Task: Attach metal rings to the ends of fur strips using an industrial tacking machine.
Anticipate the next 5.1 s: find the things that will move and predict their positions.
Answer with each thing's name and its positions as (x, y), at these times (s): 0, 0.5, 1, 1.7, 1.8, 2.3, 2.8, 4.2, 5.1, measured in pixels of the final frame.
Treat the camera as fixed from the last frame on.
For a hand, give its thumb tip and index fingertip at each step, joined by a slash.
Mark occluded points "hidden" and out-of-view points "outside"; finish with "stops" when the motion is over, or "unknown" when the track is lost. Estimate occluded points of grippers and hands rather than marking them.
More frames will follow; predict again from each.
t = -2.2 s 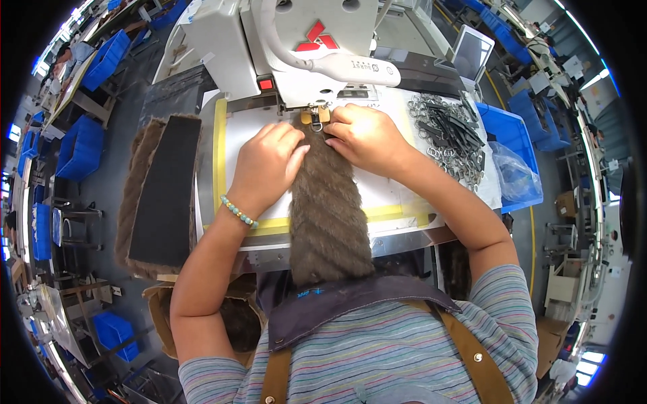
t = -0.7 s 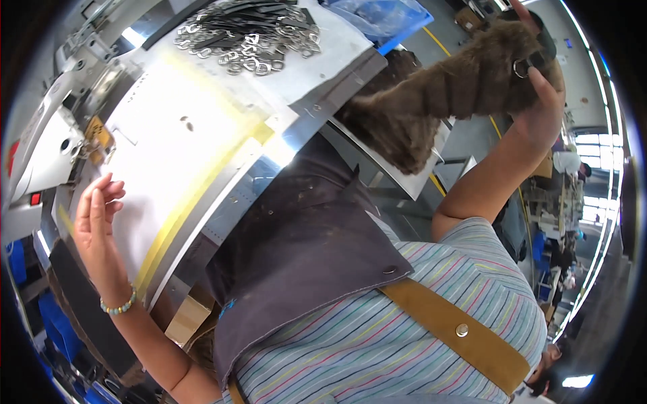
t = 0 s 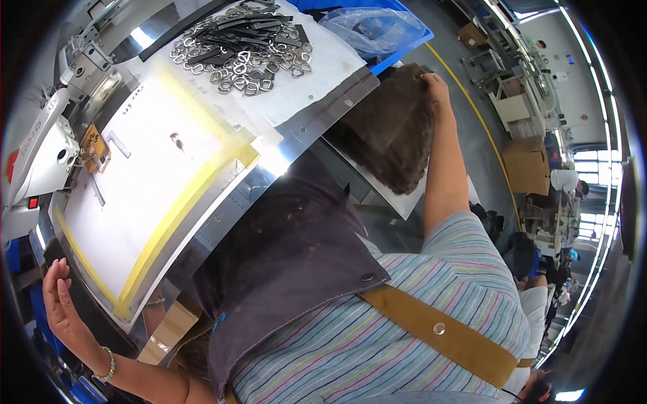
brown fur strip: (389, 126) (369, 159) stops
brown fur strip: (91, 308) (91, 308) (90, 303) (124, 300) (133, 294) (119, 284) (127, 276) (120, 284) (120, 284)
wide black backing strip: hidden hidden hidden hidden hidden (160, 47) (160, 49) (149, 79) (122, 106)
left hand: (57, 276)/(55, 253) (69, 318)/(64, 306) (76, 295)/(63, 292) (126, 287)/(105, 256) (128, 272)/(111, 247) (103, 232)/(85, 218) (109, 258)/(88, 241) (123, 196)/(118, 185) (124, 198)/(117, 185)
right hand: (422, 74)/(421, 74) (422, 57)/(427, 57) outside (229, 0)/outside (222, 5)/(220, 3) (177, 33)/(175, 31) (163, 41)/(167, 39) (148, 82)/(145, 75) (141, 120)/(137, 114)

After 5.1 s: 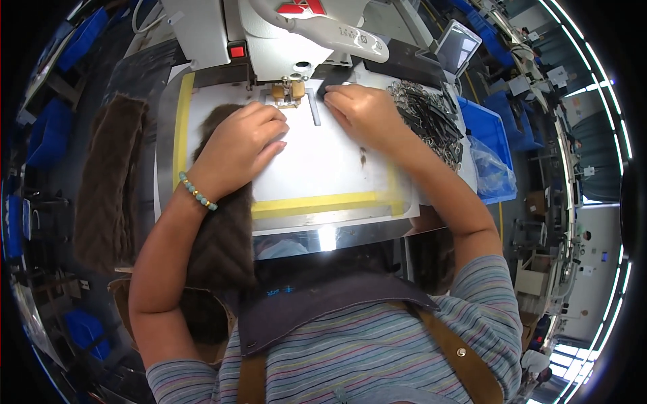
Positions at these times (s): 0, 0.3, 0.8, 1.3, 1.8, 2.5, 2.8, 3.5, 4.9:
brown fur strip: (225, 207) (225, 207) (225, 207) (225, 207) (225, 207) (225, 207) (223, 200) (236, 200) (295, 192)
wide black backing strip: (333, 81) (307, 102) (299, 107) (291, 100) (290, 97) (288, 98) (286, 98) (290, 101) hidden
left hand: (280, 146)/(283, 130) (280, 143)/(282, 129) (273, 132)/(270, 98) (277, 133)/(270, 98) (279, 138)/(276, 101) (278, 139)/(272, 102) (226, 168)/(222, 126) (210, 229)/(206, 226) (257, 124)/(269, 115)
right hand: (334, 106)/(334, 99) (329, 108)/(323, 89) (310, 124)/(303, 100) (305, 114)/(299, 92) (304, 108)/(304, 90) (310, 118)/(302, 95) (311, 117)/(302, 94) (279, 166)/(272, 162) (313, 105)/(310, 101)

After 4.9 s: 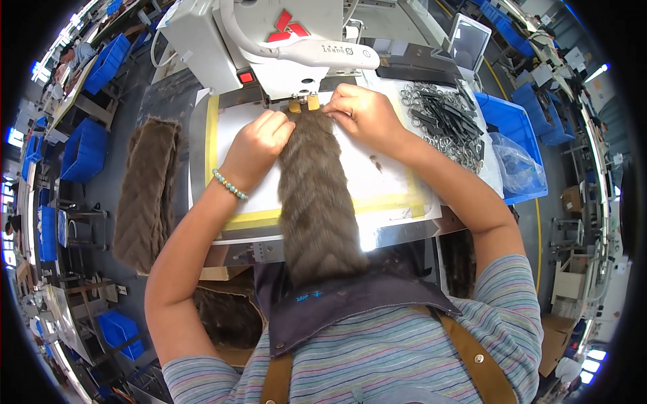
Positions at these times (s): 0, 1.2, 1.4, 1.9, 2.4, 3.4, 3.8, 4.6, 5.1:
small black loop tab: hidden hidden hidden hidden hidden hidden (425, 118) (404, 114) (341, 132)
metal D-ring: hidden hidden hidden hidden hidden hidden hidden (391, 110) (314, 131)
left hand: (280, 137)/(290, 128) (283, 128)/(287, 120) (282, 130)/(285, 122) (281, 134)/(285, 125) (280, 133)/(287, 124) (286, 131)/(286, 124) (294, 138)/(295, 130) (321, 147)/(329, 132) (309, 133)/(319, 133)
right hand: (331, 115)/(327, 112) (331, 110)/(331, 108) (331, 120)/(327, 112) (328, 120)/(330, 115) (327, 119)/(330, 114) (428, 90)/(421, 86) (446, 121)/(442, 117) (395, 114)/(395, 109) (330, 118)/(330, 117)

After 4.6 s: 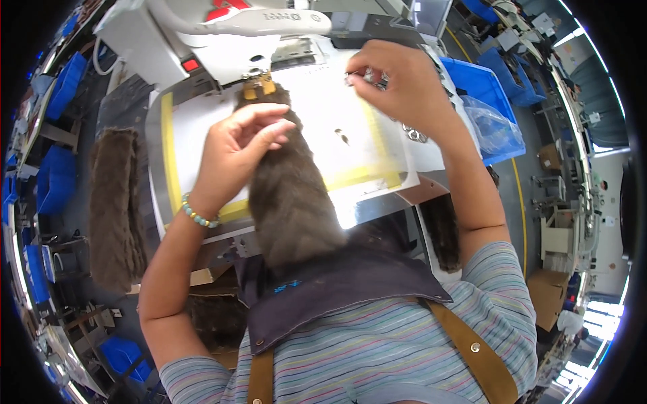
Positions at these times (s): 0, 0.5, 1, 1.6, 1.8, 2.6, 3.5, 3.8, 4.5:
small black loop tab: (364, 81) (298, 109) (284, 95) (270, 115) (268, 107) (268, 131) (261, 98) stops
metal D-ring: (350, 79) (270, 113) (268, 112) (264, 125) (268, 109) (278, 134) (264, 104) (263, 105) hidden
left hand: (279, 127)/(286, 112) (265, 116)/(276, 115) (263, 119)/(272, 114) (258, 121)/(267, 107) (253, 113)/(258, 101) (256, 118)/(261, 121) (260, 133)/(264, 110) (261, 135)/(261, 116) (259, 132)/(259, 114)
right hand: (354, 82)/(354, 77) (286, 96)/(285, 95) (295, 83)/(287, 84) (283, 98)/(280, 103) (285, 99)/(281, 106) (283, 134)/(283, 128) (277, 107)/(276, 102) (277, 109)/(275, 104) (270, 106)/(268, 98)

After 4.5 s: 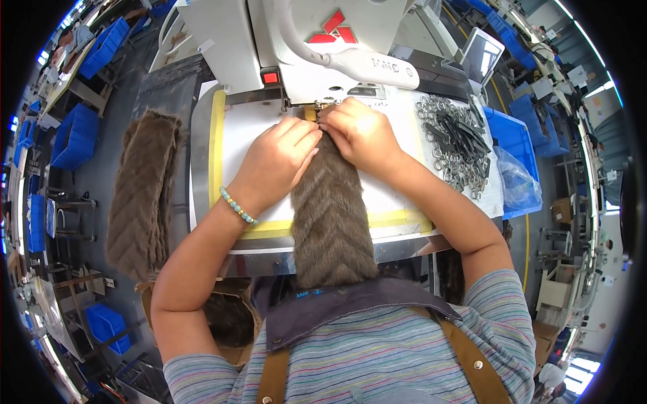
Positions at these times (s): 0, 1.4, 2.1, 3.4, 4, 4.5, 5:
brown fur strip: (330, 205) (330, 203) (329, 205) (329, 206) (331, 208) (340, 224) (530, 245)
small black loop tab: (319, 117) (319, 114) (319, 114) (319, 112) (321, 112) (332, 147) hidden
metal D-ring: hidden (319, 124) (318, 123) (318, 122) (320, 122) (331, 159) hidden
left hand: (313, 154)/(317, 135) (309, 157)/(318, 136) (311, 153)/(320, 133) (310, 150)/(316, 134) (305, 138)/(298, 124) (317, 150)/(322, 132) (295, 139)/(302, 125)
right hand: (328, 129)/(327, 121) (334, 136)/(326, 121) (336, 138)/(325, 120) (334, 137)/(325, 122) (333, 132)/(336, 131) (348, 153)/(357, 142) (595, 234)/(595, 193)

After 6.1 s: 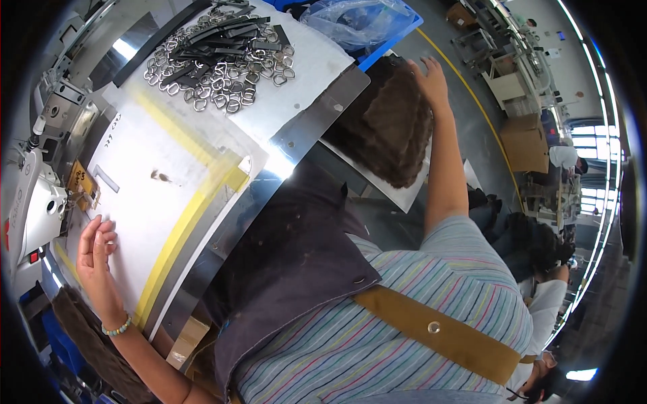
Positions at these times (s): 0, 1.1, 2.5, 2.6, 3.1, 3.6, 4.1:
brown fur strip: (384, 121) (376, 156) stops
wide black backing strip: hidden hidden (144, 61) (144, 60) (117, 127) (114, 142) (104, 179)
left hand: (99, 231)/(100, 215) (118, 230)/(119, 215) (115, 229)/(109, 221) (113, 228)/(108, 220) (113, 228)/(107, 220) (115, 227)/(108, 220) (121, 216)/(98, 195)
right hand: (410, 66)/(421, 60) (383, 86)/(387, 84) (155, 53)/(155, 52) (154, 51)/(154, 50) (129, 126)/(126, 123) (133, 143)/(113, 127) (115, 166)/(106, 152)

